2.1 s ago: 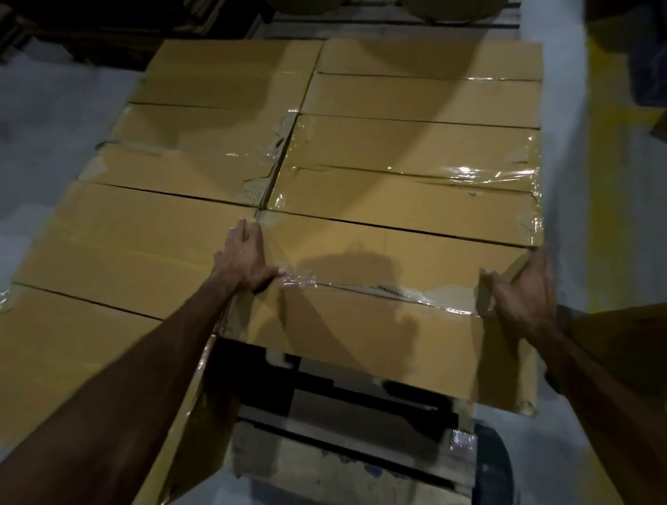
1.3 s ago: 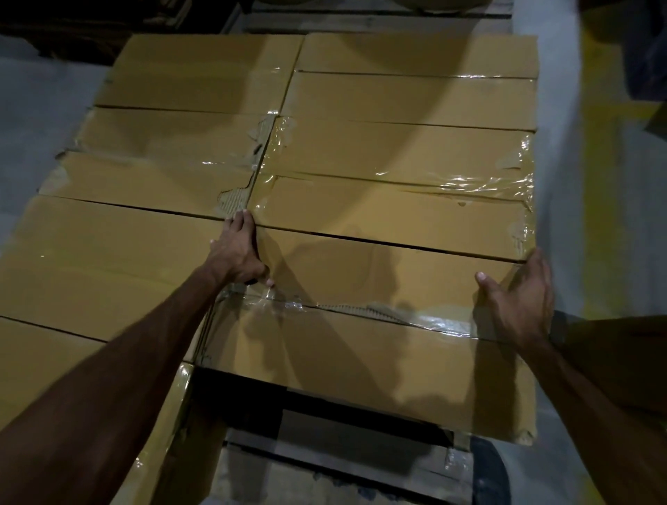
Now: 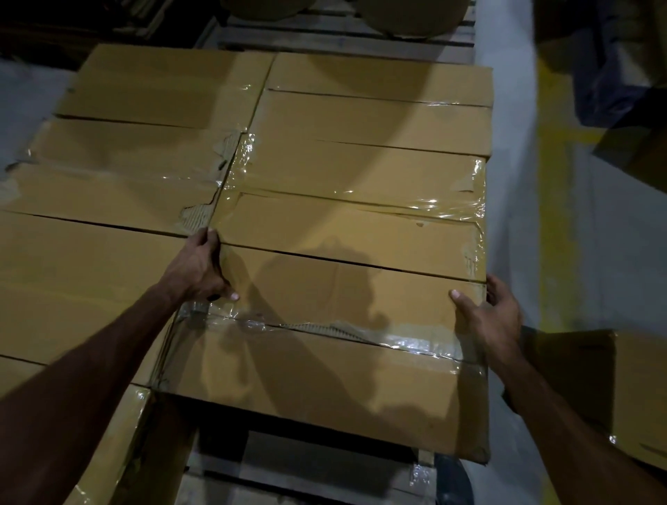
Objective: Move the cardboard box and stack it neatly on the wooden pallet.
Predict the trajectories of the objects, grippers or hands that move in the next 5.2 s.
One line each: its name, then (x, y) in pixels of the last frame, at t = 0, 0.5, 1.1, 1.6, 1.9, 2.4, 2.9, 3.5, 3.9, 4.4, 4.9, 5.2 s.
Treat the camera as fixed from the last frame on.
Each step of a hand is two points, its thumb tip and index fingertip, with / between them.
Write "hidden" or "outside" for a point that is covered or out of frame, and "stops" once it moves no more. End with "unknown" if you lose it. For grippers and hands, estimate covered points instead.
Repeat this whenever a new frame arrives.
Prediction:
left hand: (239, 303)/(219, 242) (241, 301)/(219, 244) (241, 294)/(220, 245) (244, 389)/(229, 340) (248, 388)/(231, 323) (266, 218)/(239, 206) (271, 159)/(243, 144) (273, 167)/(242, 134) (268, 171)/(240, 135) (268, 170)/(240, 134) (285, 181)/(255, 166) (268, 228)/(248, 214)
right hand: (453, 293)/(475, 274) (453, 294)/(471, 277) (453, 296)/(471, 278) (461, 368)/(480, 348) (482, 382)/(519, 343) (447, 201)/(469, 193) (440, 152)/(484, 134) (439, 156)/(479, 140) (440, 156)/(476, 141) (439, 155)/(484, 140) (451, 197)/(473, 192) (450, 231)/(480, 227)

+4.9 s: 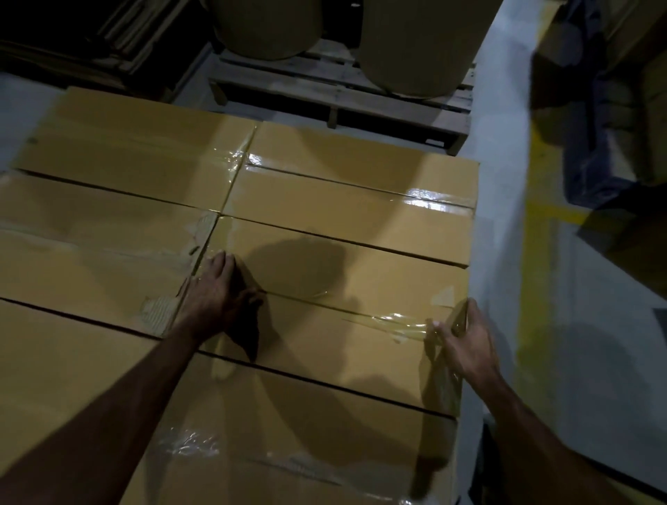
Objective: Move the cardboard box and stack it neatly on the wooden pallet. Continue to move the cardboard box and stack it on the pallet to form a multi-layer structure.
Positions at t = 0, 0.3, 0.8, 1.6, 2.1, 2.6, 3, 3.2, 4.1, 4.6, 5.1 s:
Crompton cardboard box: outside outside outside outside outside outside outside outside (666, 481) (594, 456) (571, 436)
left hand: (258, 285)/(229, 256) (228, 371)/(213, 331) unknown
right hand: (431, 319)/(453, 312) (423, 389)/(455, 372) outside unknown

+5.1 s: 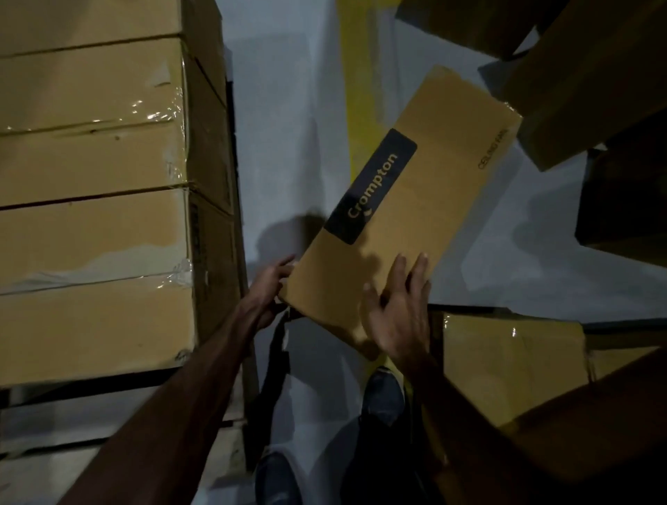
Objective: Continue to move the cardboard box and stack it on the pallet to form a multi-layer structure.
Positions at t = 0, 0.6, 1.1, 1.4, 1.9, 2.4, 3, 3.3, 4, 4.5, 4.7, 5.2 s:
Crompton cardboard box: (401, 208) (434, 231) (406, 249) (413, 278) hidden hidden hidden outside outside outside outside (45, 481)
left hand: (298, 272)/(301, 258) (331, 266)/(330, 281) (290, 302)/(268, 307) unknown
right hand: (371, 283)/(402, 256) (436, 289)/(477, 284) (564, 271)/(527, 262) unknown

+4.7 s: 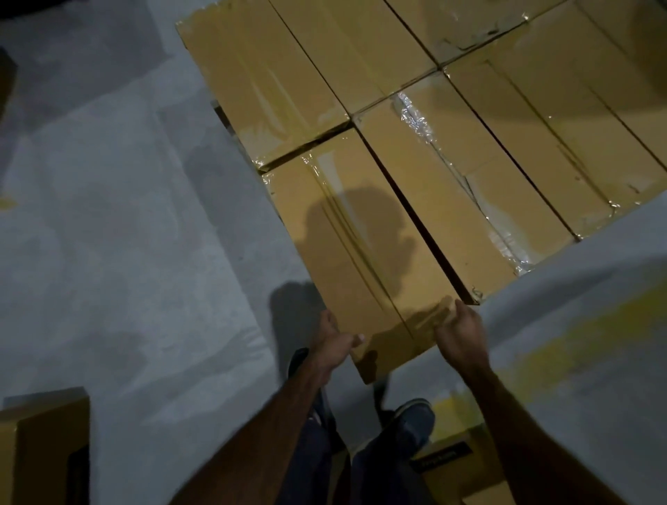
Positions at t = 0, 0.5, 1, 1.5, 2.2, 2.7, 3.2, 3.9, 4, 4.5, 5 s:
left hand: (362, 331)/(330, 310) (358, 333)/(328, 308) (360, 329)/(334, 301) (357, 329)/(340, 301) (308, 232)/(289, 215) (295, 219)/(291, 198) (289, 211)/(270, 158) (285, 211)/(270, 161) (286, 210)/(271, 162) (283, 207)/(271, 170) (283, 193)/(272, 162)
right hand: (432, 317)/(439, 312) (433, 336)/(438, 328) (437, 330)/(438, 323) (438, 328)/(438, 318) (345, 284)/(352, 243) (324, 282)/(325, 237) (391, 295)/(426, 276) (392, 289)/(446, 300) (393, 288)/(446, 298) (388, 290)/(431, 286) (360, 211)/(390, 196)

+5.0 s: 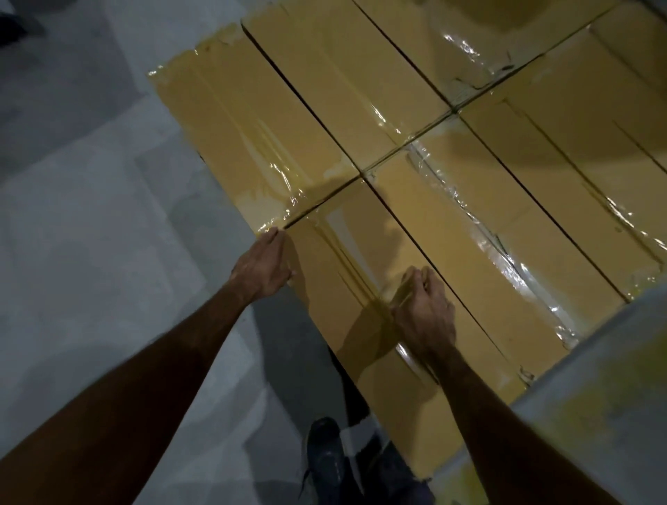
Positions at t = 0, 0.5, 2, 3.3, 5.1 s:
left hand: (294, 271)/(278, 233) (271, 207)/(248, 186) (204, 100)/(175, 61) (264, 184)/(238, 165) (324, 253)/(298, 207)
right hand: (389, 295)/(418, 269) (346, 209)/(360, 172) (299, 126)/(312, 102) (368, 171)/(378, 147) (450, 388)/(475, 412)

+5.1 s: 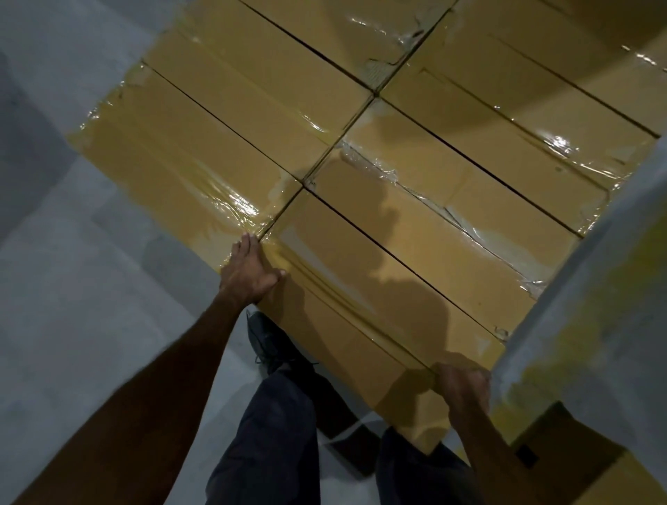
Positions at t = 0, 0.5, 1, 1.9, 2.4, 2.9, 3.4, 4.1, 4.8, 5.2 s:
Crompton cardboard box: (370, 310) (371, 311) (364, 304) (358, 289) stops
left hand: (286, 272)/(250, 234) (286, 272)/(249, 231) (297, 271)/(268, 235) outside/(417, 486) unknown
right hand: (434, 365)/(465, 378) (430, 362)/(447, 371) (445, 360)/(453, 358) outside unknown

